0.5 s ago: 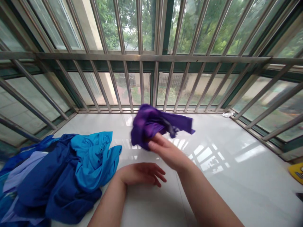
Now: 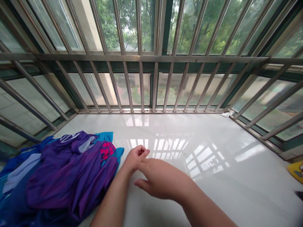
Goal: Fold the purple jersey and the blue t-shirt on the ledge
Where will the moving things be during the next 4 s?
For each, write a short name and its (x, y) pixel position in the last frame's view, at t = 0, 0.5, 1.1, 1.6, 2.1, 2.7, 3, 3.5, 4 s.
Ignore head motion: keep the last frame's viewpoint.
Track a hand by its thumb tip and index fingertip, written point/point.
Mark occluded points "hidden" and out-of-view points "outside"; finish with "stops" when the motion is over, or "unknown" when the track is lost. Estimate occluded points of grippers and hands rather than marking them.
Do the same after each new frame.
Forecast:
left hand: (150, 150)/(145, 155) (144, 146)/(138, 153) (147, 151)/(141, 157) (145, 222)/outside outside outside outside outside (103, 175)/(104, 169)
right hand: (137, 184)/(136, 175) outside outside/(172, 224) outside outside (181, 222)/(176, 223) (182, 221)/(176, 221) (185, 226)/(177, 226) outside

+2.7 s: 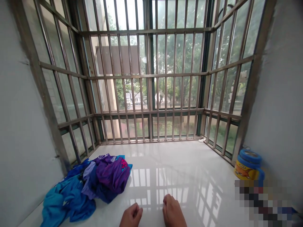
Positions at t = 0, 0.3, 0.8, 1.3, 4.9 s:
purple jersey: (113, 173) (113, 173) (113, 173) (110, 169) (152, 205)
left hand: (144, 207)/(137, 216) (147, 210)/(140, 219) (144, 204)/(139, 214) (123, 174)/(122, 174) unknown
right hand: (167, 205)/(164, 206) (168, 205)/(164, 205) (168, 205)/(164, 206) (166, 211)/(163, 205) (212, 174)/(218, 176)

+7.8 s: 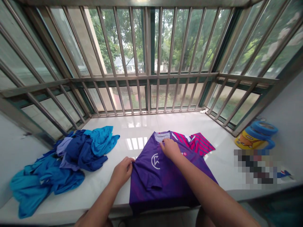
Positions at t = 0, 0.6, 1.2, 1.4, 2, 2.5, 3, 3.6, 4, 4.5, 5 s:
purple jersey: (167, 172) (164, 173) (169, 170) (169, 169) (171, 169) (164, 171) (158, 172) (161, 171) (159, 171) (161, 171) (158, 170)
left hand: (130, 164)/(135, 163) (130, 163)/(130, 167) (131, 161)/(129, 165) (128, 161)/(128, 162) (152, 146)/(151, 139) (145, 145)/(144, 138) (145, 146)/(144, 139) (164, 134)/(164, 128) (166, 135)/(166, 131) (162, 132)/(162, 128) (145, 133)/(142, 135)
right hand: (161, 143)/(163, 143) (150, 135)/(151, 136) (141, 188)/(139, 188) (146, 193)/(144, 192) (194, 141)/(192, 139) (195, 138)/(195, 140) (176, 177)/(172, 173) (192, 155)/(190, 156) (193, 159)/(188, 155) (189, 154)/(184, 150) (164, 129)/(167, 129)

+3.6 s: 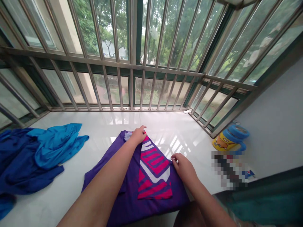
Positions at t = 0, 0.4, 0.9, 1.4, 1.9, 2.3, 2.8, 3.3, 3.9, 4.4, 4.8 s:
purple jersey: (138, 180) (136, 179) (138, 180) (135, 177) (134, 180) (136, 187) (134, 188) (135, 187) (135, 187) (131, 176) (130, 187)
left hand: (146, 135)/(147, 128) (148, 136)/(149, 132) (144, 133)/(145, 128) (124, 133)/(121, 135) (116, 140)/(114, 141) (107, 195)/(111, 195) (109, 160)/(108, 155) (115, 163)/(116, 155) (108, 157)/(106, 159) (109, 132)/(107, 133) (91, 191)/(93, 193)
right hand: (173, 159)/(172, 160) (174, 163)/(169, 159) (171, 158)/(166, 153) (147, 129)/(149, 129) (153, 138)/(152, 138) (162, 187)/(158, 183) (160, 152)/(163, 147) (152, 153)/(153, 146) (159, 154)/(159, 153) (157, 132)/(156, 131) (164, 183)/(159, 183)

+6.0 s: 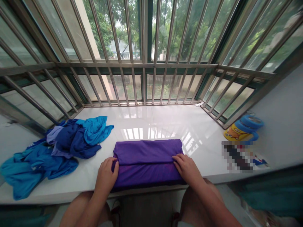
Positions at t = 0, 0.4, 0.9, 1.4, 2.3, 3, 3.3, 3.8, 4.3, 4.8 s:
purple jersey: (148, 163) (147, 164) (147, 166) (154, 180) (154, 157) (153, 136) (154, 151) (160, 150) (144, 152) (141, 155)
left hand: (117, 162)/(117, 160) (104, 176)/(103, 177) (114, 189)/(112, 190) (113, 206)/(109, 195) (126, 148)/(126, 143) (119, 146)/(121, 144) (120, 168)/(123, 165) (112, 152)/(112, 156) stops
right hand: (176, 161)/(172, 157) (188, 176)/(188, 173) (184, 182)/(182, 180) (203, 183)/(204, 182) (183, 148)/(184, 140) (191, 137)/(188, 135) (190, 152)/(190, 148) (187, 140)/(189, 142) (131, 164)/(126, 159) (131, 175)/(125, 173)

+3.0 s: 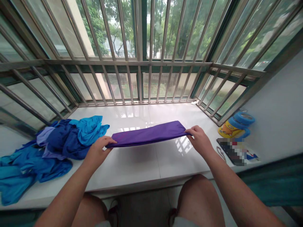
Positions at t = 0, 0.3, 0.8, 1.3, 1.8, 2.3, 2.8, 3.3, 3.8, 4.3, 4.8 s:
purple jersey: (148, 134) (150, 149) (156, 148) (140, 151) (137, 153) (154, 150) (161, 140) (197, 126) (200, 127) stops
bright blue t-shirt: (91, 129) (91, 129) (91, 129) (91, 129) (91, 129) (91, 129) (91, 129) (91, 129) (91, 129) (94, 129) (157, 157)
left hand: (114, 145)/(116, 144) (116, 168)/(119, 165) (107, 152)/(107, 156) (106, 154)/(107, 154) (107, 154)/(107, 155) (107, 154)/(108, 156) (107, 154)/(108, 156) (107, 154)/(108, 156) (106, 152)/(106, 151) (109, 140)/(110, 139) (149, 190)/(154, 187)
right hand: (187, 135)/(183, 133) (186, 149)/(186, 146) (183, 137)/(184, 140) (127, 163)/(122, 158) (127, 175)/(121, 172) (167, 152)/(165, 147) (162, 149)/(154, 143) (198, 132)/(195, 126) (171, 157)/(170, 149) (173, 156)/(171, 149) (172, 157)/(169, 153)

